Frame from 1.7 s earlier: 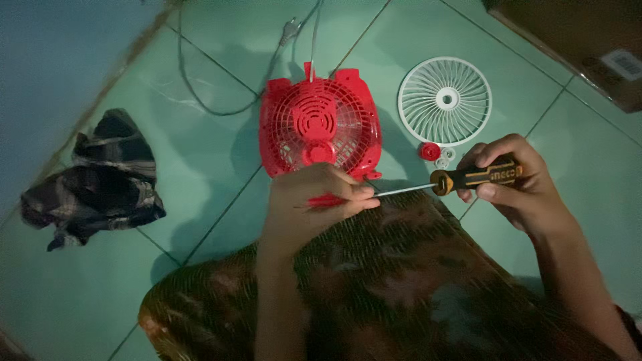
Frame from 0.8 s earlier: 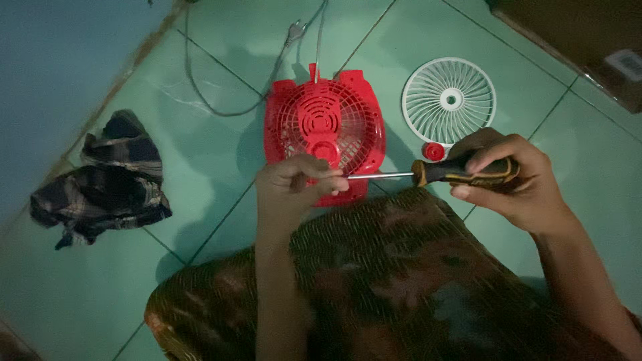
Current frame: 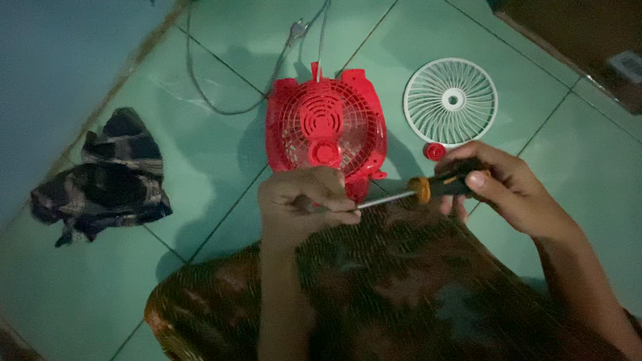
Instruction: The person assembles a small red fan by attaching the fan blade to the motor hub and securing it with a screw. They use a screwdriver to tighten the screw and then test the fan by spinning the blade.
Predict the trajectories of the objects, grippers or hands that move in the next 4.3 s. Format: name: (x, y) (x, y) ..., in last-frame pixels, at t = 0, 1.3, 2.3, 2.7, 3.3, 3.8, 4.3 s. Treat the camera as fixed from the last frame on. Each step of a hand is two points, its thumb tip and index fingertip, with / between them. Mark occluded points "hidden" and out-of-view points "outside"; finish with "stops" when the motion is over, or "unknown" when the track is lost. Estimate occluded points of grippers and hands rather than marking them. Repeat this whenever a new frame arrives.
black and orange screwdriver: (435, 188) (452, 181) (451, 180) (452, 180) (452, 184) (475, 180) (474, 181)
left hand: (355, 218)/(344, 204) (363, 213)/(360, 190) (349, 214)/(342, 183) (350, 202)/(342, 170) (352, 211)/(342, 196) (369, 216)/(365, 189) (369, 210)/(361, 188)
right hand: (465, 172)/(442, 166) (480, 181)/(473, 163) (475, 181)/(472, 161) (476, 182)/(472, 162) (478, 182)/(475, 161) (508, 171)/(507, 147) (505, 172)/(503, 151)

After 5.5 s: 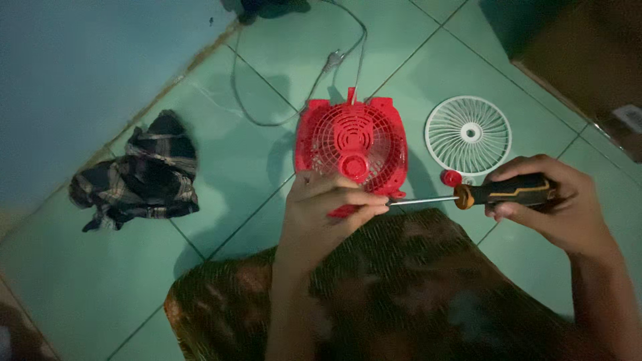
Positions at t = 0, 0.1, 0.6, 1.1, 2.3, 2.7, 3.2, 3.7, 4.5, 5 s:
black and orange screwdriver: (483, 195) (480, 196) (473, 194) (555, 157) (532, 185) stops
tiny metal screw: hidden hidden (378, 206) hidden hidden (425, 191) hidden hidden hidden hidden
left hand: (382, 212)/(383, 210) (374, 219)/(381, 211) (374, 213)/(364, 201) (361, 187)/(357, 176) (413, 186)/(414, 175) (418, 197)/(418, 189) (385, 173)/(375, 148) (370, 130)/(348, 101) (370, 146)/(355, 116) (361, 159)/(355, 130)
right hand: (496, 207)/(496, 178) (495, 208)/(494, 180) (487, 204)/(490, 176) (561, 167)/(570, 166) (510, 172)/(499, 161) (432, 202)/(422, 194) (468, 190)/(460, 189) (503, 189)/(501, 187) (488, 143)/(491, 136) (468, 132)/(466, 129)

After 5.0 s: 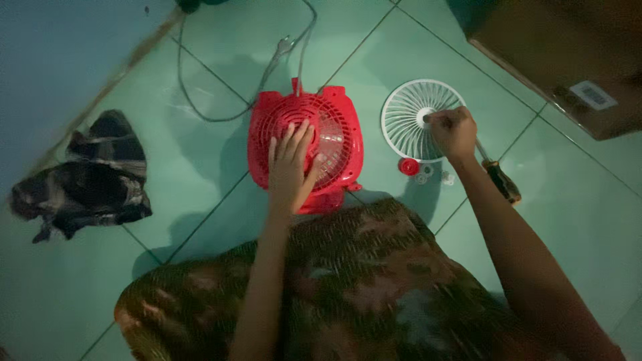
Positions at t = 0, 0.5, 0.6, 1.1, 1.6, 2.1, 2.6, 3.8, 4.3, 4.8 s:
red car-shaped fan: (305, 148) (305, 148) (305, 148) (311, 149) (310, 151) (310, 147) (303, 152) (307, 136) (309, 134) (307, 124)
small white plastic hub piece: (448, 179) (448, 179) (448, 179) (448, 179) (448, 179) (448, 179) (448, 179) (448, 179) (448, 179) (445, 166)
left hand: (320, 157)/(311, 127) (249, 162)/(254, 165) (246, 167)/(249, 169) (265, 182)/(256, 184) (268, 179)/(260, 173) (262, 177)/(258, 160) (263, 190)/(240, 159) (255, 115)/(239, 112) (251, 120)/(239, 116) (294, 139)/(262, 113)
right hand: (435, 120)/(433, 116) (378, 148)/(375, 144) (367, 169)/(366, 164) (366, 187)/(369, 182) (368, 182)/(367, 181) (367, 195)/(369, 175) (376, 191)/(371, 168) (340, 88)/(357, 104) (419, 96)/(421, 97) (443, 178)/(457, 165)

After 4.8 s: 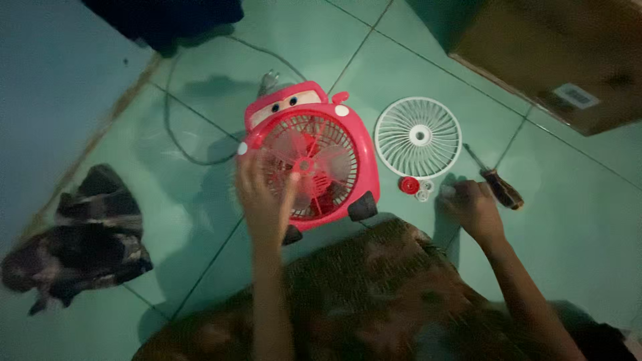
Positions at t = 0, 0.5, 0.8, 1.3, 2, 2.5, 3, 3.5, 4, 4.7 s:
small white plastic hub piece: (447, 191) (429, 168) (311, 183) (298, 184) (302, 182) (309, 184) (311, 185) (310, 185) (308, 184) (303, 184)
left hand: (295, 178)/(261, 155) (312, 193)/(287, 171) (313, 201)/(289, 177) (318, 205)/(291, 180) (316, 198)/(303, 177) (313, 187)/(307, 176) (312, 189)/(307, 168) (310, 189)/(307, 165) (313, 188)/(303, 180) (309, 190)/(304, 183)
right hand: (446, 201)/(458, 187) (428, 179)/(437, 160) (324, 192)/(317, 173) (311, 191)/(305, 175) (392, 171)/(395, 151) (430, 203)/(430, 189) (433, 198)/(431, 187) (442, 202)/(441, 189) (432, 194)/(434, 186) (414, 172)/(412, 167)

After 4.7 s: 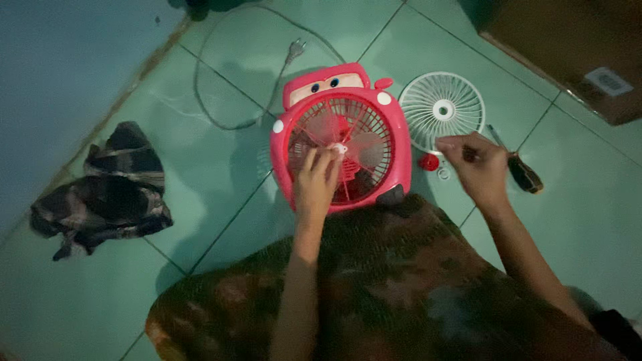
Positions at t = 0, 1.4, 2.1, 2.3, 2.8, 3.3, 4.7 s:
black and orange screwdriver: (518, 165) (518, 165) (511, 168) (516, 175) (534, 157) (458, 109) (411, 112)
right hand: (446, 149)/(445, 144) (353, 156)/(351, 144) (507, 182)/(533, 165) (513, 192)/(532, 183) (530, 174)/(546, 166) (479, 106)/(470, 103) (427, 107)/(423, 102)

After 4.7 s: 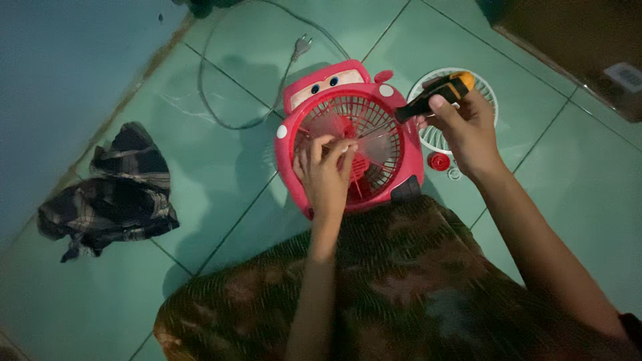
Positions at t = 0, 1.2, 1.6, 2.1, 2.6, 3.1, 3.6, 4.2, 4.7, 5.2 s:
black and orange screwdriver: (421, 104) (438, 105) (445, 115) (446, 117) (447, 116) (450, 126) (451, 139) (443, 143) (442, 112) (407, 108)
tiny metal screw: hidden hidden (361, 152) (362, 158) (365, 159) (366, 169) (367, 169) (362, 173) (367, 141) (350, 141)
left hand: (356, 149)/(348, 143) (341, 146)/(342, 137) (357, 162)/(343, 152) (363, 165)/(346, 157) (364, 166)/(347, 155) (364, 177)/(350, 168) (364, 175)/(349, 156) (360, 180)/(343, 146) (352, 160)/(333, 127) (346, 151)/(336, 141)
right hand: (438, 98)/(434, 93) (472, 92)/(449, 99) (488, 99)/(453, 116) (488, 100)/(449, 111) (486, 100)/(452, 118) (472, 121)/(459, 109) (470, 134)/(455, 134) (452, 139)/(447, 136) (452, 102)/(450, 102) (406, 97)/(419, 101)

